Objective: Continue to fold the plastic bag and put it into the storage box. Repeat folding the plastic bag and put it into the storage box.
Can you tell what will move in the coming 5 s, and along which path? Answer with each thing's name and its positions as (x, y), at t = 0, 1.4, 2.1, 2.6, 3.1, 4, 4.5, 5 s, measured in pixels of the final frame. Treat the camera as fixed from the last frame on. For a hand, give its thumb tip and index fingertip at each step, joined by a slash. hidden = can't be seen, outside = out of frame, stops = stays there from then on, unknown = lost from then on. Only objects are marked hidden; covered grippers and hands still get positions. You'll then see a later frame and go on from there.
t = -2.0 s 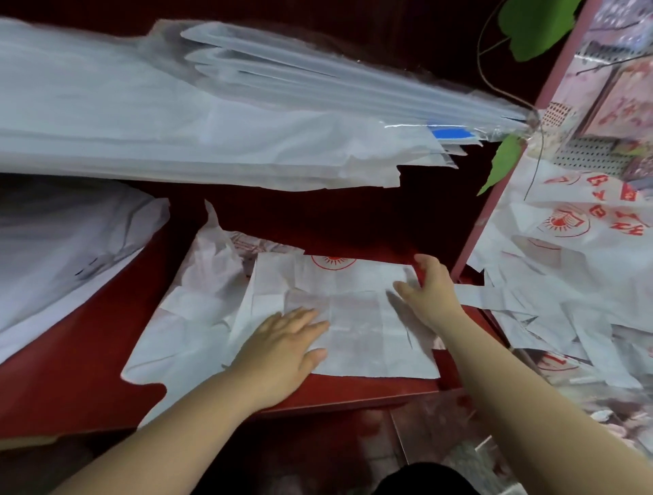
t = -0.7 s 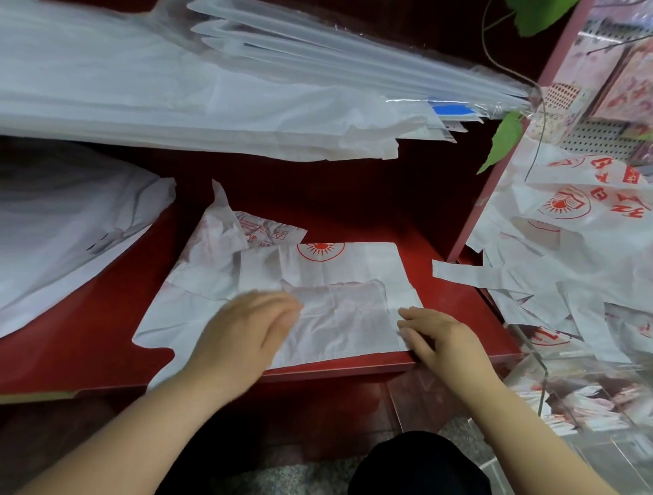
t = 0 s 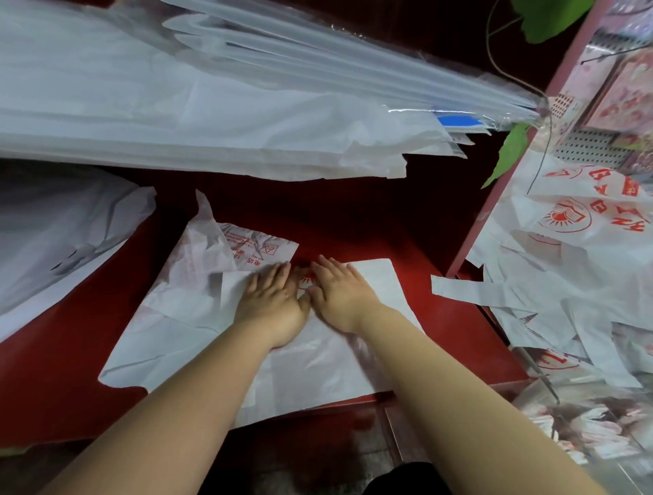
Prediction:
white plastic bag with red print: (318, 337) (347, 370) (342, 328) (332, 330) (335, 331) (342, 332) (354, 341) (338, 352)
left hand: (306, 285)/(299, 256) (214, 439)/(258, 386) (238, 317)/(243, 309) (236, 307)/(227, 270) (302, 318)/(294, 277) (301, 323)/(293, 287) (316, 339)/(308, 322) (277, 443)/(291, 390)
right hand: (308, 280)/(309, 252) (445, 406)/(427, 361) (441, 329)/(438, 342) (428, 310)/(426, 311) (426, 309)/(427, 307) (399, 332)/(400, 303) (431, 337)/(404, 313) (399, 312)/(396, 284)

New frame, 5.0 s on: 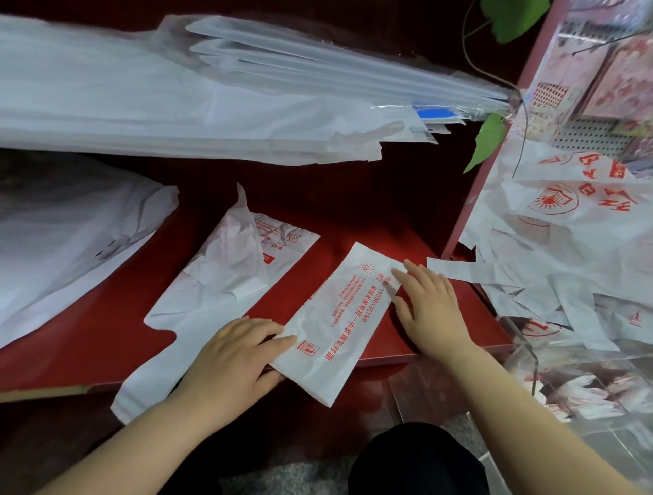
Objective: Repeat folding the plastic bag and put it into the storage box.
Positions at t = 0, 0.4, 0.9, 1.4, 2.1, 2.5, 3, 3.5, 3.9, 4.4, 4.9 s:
white plastic bag with red print: (339, 320) (325, 315) (325, 303) (323, 303) (325, 317) (322, 310) (322, 307) (323, 325) (318, 305) (318, 315) (306, 359)
left hand: (286, 395)/(298, 351) (283, 400)/(292, 373) (303, 331)/(298, 318) (295, 345)/(311, 314) (303, 355)/(306, 344) (291, 302)/(282, 296) (304, 327)/(306, 304) (304, 347)/(304, 322) (288, 293)/(274, 267) (300, 328)/(319, 314) (285, 371)/(302, 361)
right hand: (393, 286)/(391, 263) (345, 370)/(336, 345) (358, 329)/(361, 334) (356, 329)/(351, 306) (369, 353)/(355, 338) (360, 313)/(359, 327) (352, 310)/(349, 294) (357, 356)/(345, 328) (348, 294)/(345, 286) (341, 290)/(352, 279) (323, 383)/(320, 344)

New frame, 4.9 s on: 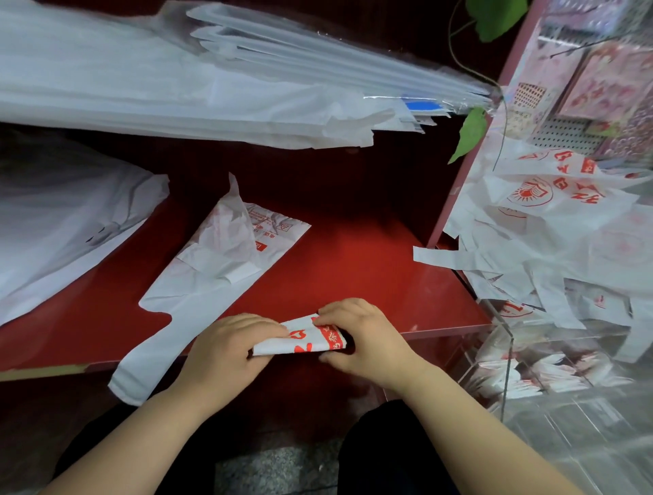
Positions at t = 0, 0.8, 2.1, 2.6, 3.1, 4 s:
white plastic bag with red print: (300, 337) (586, 306) (524, 307) (514, 312) stops
white plastic bag with red print: (212, 263) (212, 263) (212, 263) (212, 263) (212, 263) (277, 286)
left hand: (281, 347)/(297, 339) (514, 320)/(505, 281) (515, 327)/(513, 321) (510, 328)/(503, 326) (248, 326)/(222, 294) (207, 299)/(202, 318)
right hand: (316, 360)/(313, 326) (606, 320)/(608, 319) (535, 304)/(518, 291) (572, 307)/(552, 300) (350, 327)/(332, 301) (300, 291)/(305, 270)

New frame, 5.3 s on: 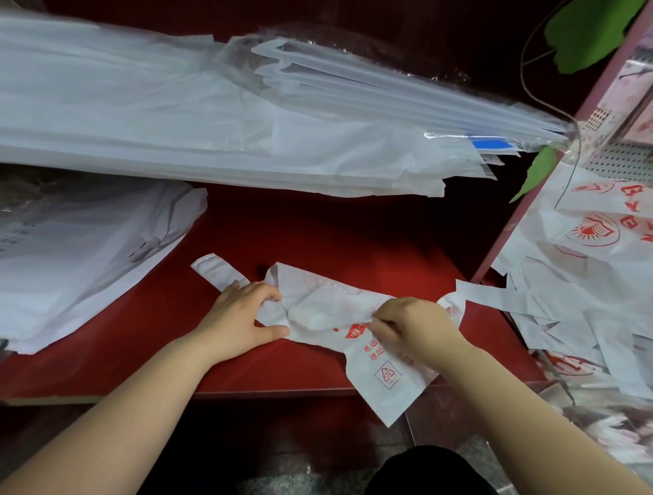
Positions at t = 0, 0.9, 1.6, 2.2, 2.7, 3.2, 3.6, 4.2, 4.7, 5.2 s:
white plastic bag with red print: (342, 322) (357, 362) (349, 361) (355, 307) (365, 331) (362, 327) (346, 336) (344, 352) (336, 341) (330, 342)
left hand: (291, 325)/(284, 291) (289, 301)/(252, 280) (288, 310)/(284, 310) (253, 296)/(283, 261) (295, 315)/(303, 278) (284, 289)/(289, 274) (275, 246)/(274, 273) (289, 265)/(288, 272) (289, 267)/(275, 252) (275, 254)/(268, 250)
right hand: (365, 318)/(377, 333) (407, 303)/(406, 308) (421, 314)/(415, 323) (518, 380)/(471, 346) (520, 347)/(505, 359) (481, 317)/(485, 303) (443, 277)/(473, 305) (409, 286)/(416, 302) (403, 276)/(422, 303) (403, 269)/(416, 306)

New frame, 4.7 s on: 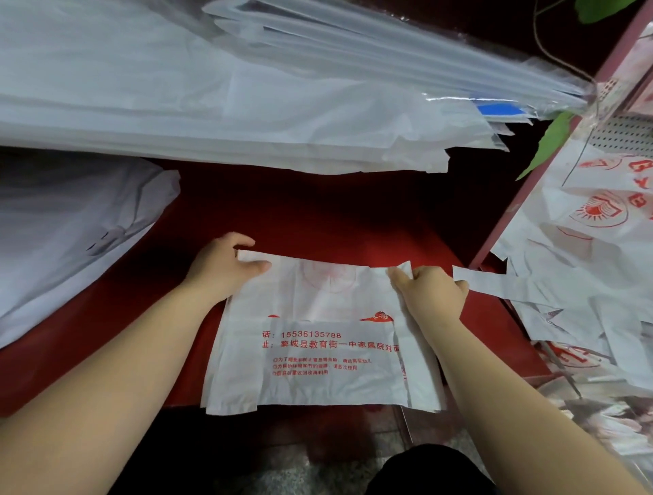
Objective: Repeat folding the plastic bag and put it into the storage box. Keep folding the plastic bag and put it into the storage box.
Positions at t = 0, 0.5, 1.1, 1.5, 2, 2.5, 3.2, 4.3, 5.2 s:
white plastic bag with red print: (326, 332) (317, 331) (301, 327) (308, 326) (320, 329) (319, 354) (329, 344) (327, 331) (322, 331)
left hand: (269, 256)/(255, 240) (253, 242)/(247, 238) (266, 285)/(265, 253) (265, 284)/(265, 250) (265, 408)/(269, 303) (228, 426)/(243, 383) (225, 363)/(239, 388) (225, 311)/(246, 271) (294, 330)/(286, 286)
right hand: (396, 263)/(417, 293) (396, 256)/(411, 296) (310, 280)/(317, 248) (340, 280)/(354, 253) (437, 366)/(409, 323) (415, 396)/(397, 372) (438, 360)/(424, 365) (414, 310)/(431, 317) (340, 335)/(340, 290)

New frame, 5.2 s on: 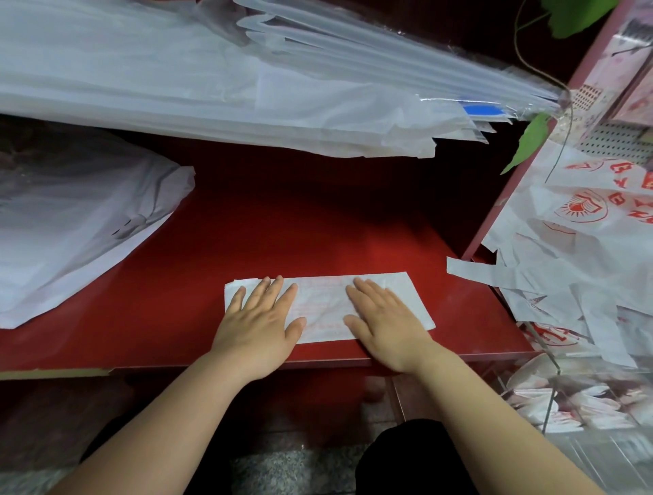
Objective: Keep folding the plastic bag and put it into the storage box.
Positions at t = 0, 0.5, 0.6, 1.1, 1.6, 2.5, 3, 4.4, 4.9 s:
white plastic bag with red print: (326, 308) (327, 313) (320, 314) (312, 322) (335, 331) (330, 296) (327, 294) (330, 304) (331, 304)
left hand: (301, 307)/(294, 269) (283, 373)/(266, 280) (288, 391)/(272, 295) (249, 360)/(278, 346) (301, 400)/(319, 375) (314, 317)/(296, 343) (304, 332)/(293, 323) (301, 299)/(293, 299) (297, 311)/(311, 287)
right hand: (343, 310)/(342, 274) (409, 306)/(415, 292) (407, 294)/(407, 282) (364, 304)/(347, 277) (364, 354)/(352, 347) (357, 327)/(361, 339) (357, 301)/(358, 312) (365, 307)/(362, 303) (355, 316)/(360, 307)

